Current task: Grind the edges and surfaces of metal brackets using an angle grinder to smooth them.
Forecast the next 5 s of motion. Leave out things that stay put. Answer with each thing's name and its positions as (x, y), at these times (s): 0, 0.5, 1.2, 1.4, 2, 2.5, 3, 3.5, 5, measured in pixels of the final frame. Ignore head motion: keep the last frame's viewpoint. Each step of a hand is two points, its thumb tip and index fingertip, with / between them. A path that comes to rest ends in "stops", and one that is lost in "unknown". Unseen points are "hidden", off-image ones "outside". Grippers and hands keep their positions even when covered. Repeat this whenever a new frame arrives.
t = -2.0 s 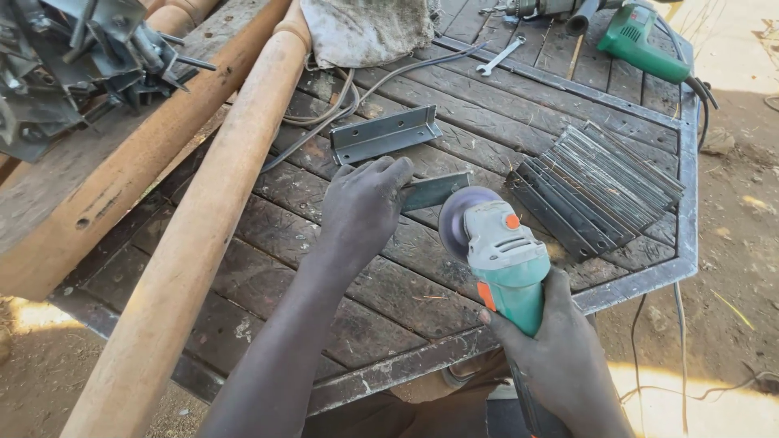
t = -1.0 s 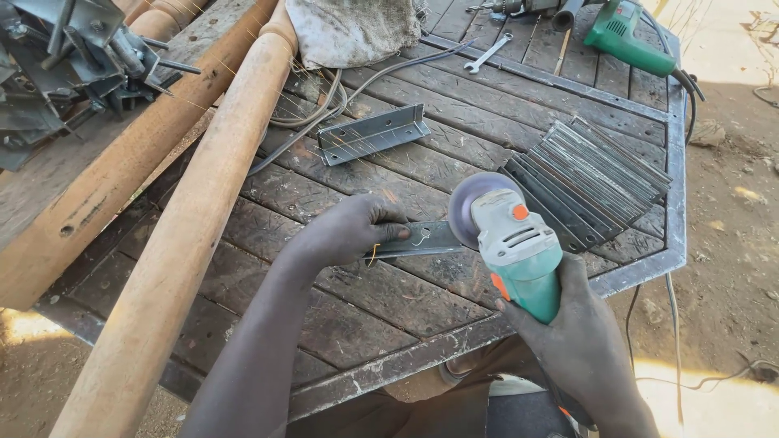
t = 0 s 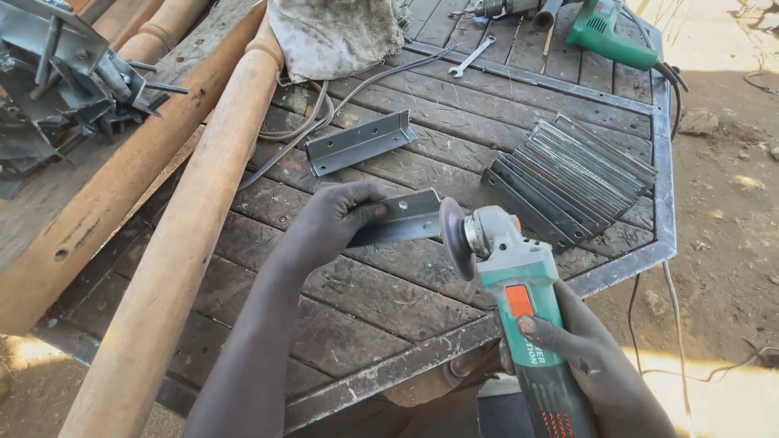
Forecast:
teal angle grinder: (521, 296) (522, 294) (463, 313) (450, 313) (473, 292) (463, 268) (481, 289) (468, 295) (448, 298)
steel angle bracket with holes: (393, 219) (376, 187) (320, 186) (328, 193) (312, 181) (331, 190) (301, 204) (333, 192) (310, 207)
left hand: (385, 210)/(394, 204) (361, 188)/(359, 181) (276, 145)/(297, 149) (303, 158)/(322, 163) (291, 156)/(292, 149) (292, 155)/(310, 155) (240, 144)/(287, 170) (370, 172)/(304, 150) (236, 151)/(276, 164)
right hand: (520, 324)/(507, 286) (514, 316)/(507, 265) (463, 347)/(448, 297) (443, 346)/(435, 286) (453, 335)/(483, 284) (447, 307)/(487, 263) (473, 310)/(471, 275) (455, 316)/(454, 284) (427, 337)/(468, 313)

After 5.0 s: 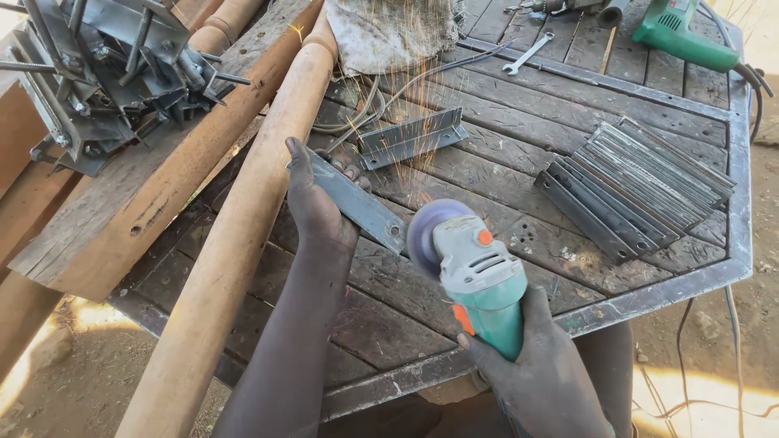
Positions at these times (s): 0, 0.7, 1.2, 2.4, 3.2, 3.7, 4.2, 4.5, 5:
teal angle grinder: (487, 302) (500, 298) (485, 300) (506, 298) (484, 302) (483, 304) stops
steel angle bracket with holes: (353, 201) (362, 187) (355, 196) (337, 188) (360, 187) (360, 185) (356, 183) (356, 182) (362, 186)
left hand: (288, 142)/(323, 157) (297, 134)/(339, 123) (281, 134)/(330, 146) (279, 146)/(314, 139) (290, 137)/(314, 133) (287, 137)/(315, 146) (288, 131)/(318, 139) (293, 130)/(314, 138) (308, 135)/(320, 129)
right hand: (464, 339)/(507, 318) (472, 331)/(501, 296) (460, 334)/(489, 304) (497, 320)/(491, 289) (508, 309)/(456, 313) (503, 312)/(460, 326) (487, 319)/(459, 318) (480, 320)/(464, 310) (468, 323)/(469, 273)

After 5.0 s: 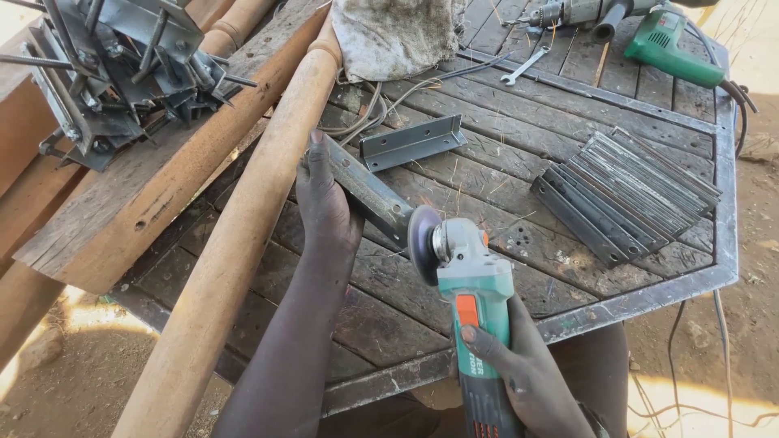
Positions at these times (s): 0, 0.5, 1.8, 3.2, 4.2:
teal angle grinder: (477, 307) (501, 309) (496, 311) (510, 296) (521, 297)
steel angle bracket with holes: (365, 189) (356, 184) (377, 209) (357, 200) (364, 207)
left hand: (314, 137)/(324, 132) (293, 142)/(314, 138) (332, 167)/(322, 179) (314, 157)/(303, 158) (317, 148)/(314, 162)
right hand: (468, 326)/(469, 277) (492, 329)/(486, 297) (509, 324)/(476, 322) (481, 320)/(509, 282) (504, 315)/(513, 278)

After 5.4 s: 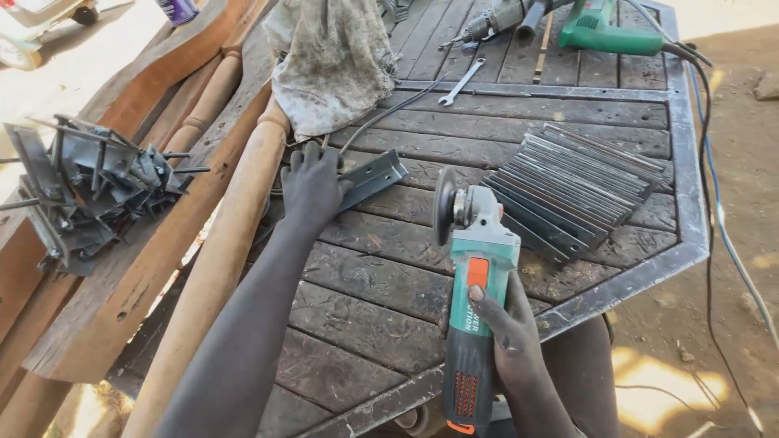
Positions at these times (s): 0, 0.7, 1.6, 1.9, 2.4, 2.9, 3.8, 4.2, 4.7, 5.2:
teal angle grinder: (480, 277) (579, 298) (546, 295) (497, 267) (487, 256) (487, 266) (501, 293) (496, 279) (487, 279) (510, 282)
steel angle bracket with holes: (526, 235) (515, 218) (417, 231) (421, 240) (413, 233) (404, 222) (380, 241) (394, 235) (398, 229) (403, 219)
left hand: (352, 186)/(340, 162) (501, 222)/(516, 210) (398, 204)/(405, 228) (401, 208)/(405, 236) (386, 207)/(409, 225) (379, 193)/(379, 222) (376, 203)/(353, 232) (384, 198)/(376, 231) (376, 193)/(386, 224) (383, 227)/(397, 209)
right hand: (472, 291)/(478, 252) (568, 320)/(539, 279) (522, 310)/(534, 282) (462, 287)/(500, 260) (454, 275)/(490, 240) (482, 285)/(467, 278) (526, 299)/(488, 323) (512, 289)/(470, 288) (500, 289)/(462, 295) (483, 306)/(510, 267)

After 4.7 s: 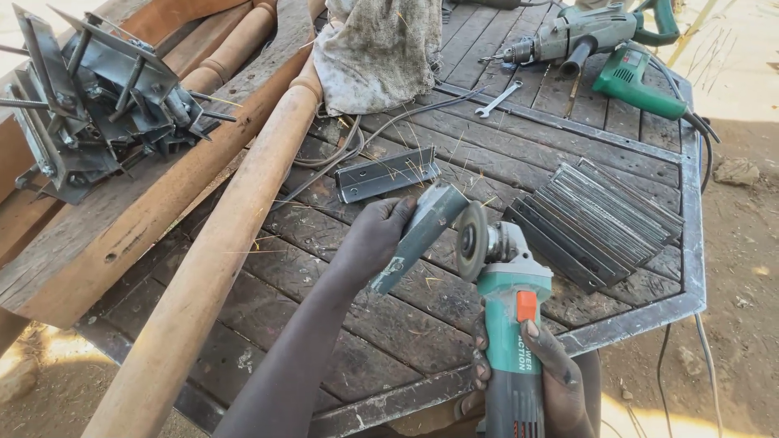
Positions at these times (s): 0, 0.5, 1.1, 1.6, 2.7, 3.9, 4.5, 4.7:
teal angle grinder: (512, 309) (533, 317) (517, 314) (524, 313) (509, 320) (516, 313) (521, 312) (533, 305)
steel angle bracket with holes: (417, 238) (423, 229) (421, 241) (424, 237) (415, 221) (426, 228) (419, 227) (411, 232)
left hand: (414, 199)/(418, 233) (415, 235)/(429, 219) (422, 243)/(437, 232) (426, 235)/(435, 227) (410, 225)/(425, 223) (403, 217)/(425, 209) (390, 224)/(408, 207) (405, 223)/(403, 227)
right hand: (528, 322)/(481, 320) (504, 335)/(531, 301) (487, 333)/(524, 308) (496, 330)/(528, 304) (497, 337)/(501, 298) (488, 331)/(516, 304) (492, 334)/(529, 315) (503, 329)/(543, 308)

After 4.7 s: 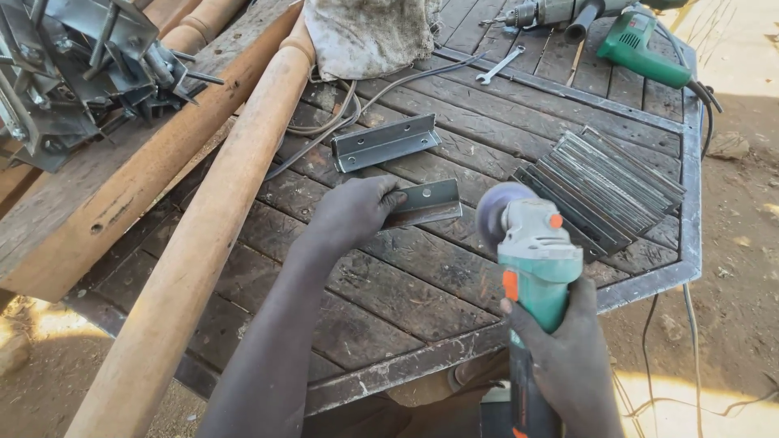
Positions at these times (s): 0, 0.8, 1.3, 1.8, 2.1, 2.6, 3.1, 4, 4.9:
teal angle grinder: (537, 280) (542, 254) (550, 260) (493, 305) (474, 312) (481, 311) (502, 278) (505, 301) (484, 303)
steel angle bracket with holes: (409, 204) (407, 214) (375, 162) (342, 171) (364, 177) (344, 169) (378, 184) (344, 184) (337, 195)
left hand: (403, 194)/(400, 200) (403, 206)/(392, 216) (373, 165)/(381, 153) (318, 124)/(332, 124) (350, 130)/(354, 136) (299, 125)/(328, 124) (314, 146)/(363, 137) (352, 129)/(329, 134) (288, 132)/(307, 135)
right hand: (506, 304)/(546, 283) (515, 287)/(566, 251) (519, 286)/(558, 261) (478, 329)/(482, 281) (462, 334)/(461, 280) (459, 341)/(479, 278) (482, 316)/(529, 281) (490, 319)/(493, 280) (459, 329)/(479, 282)

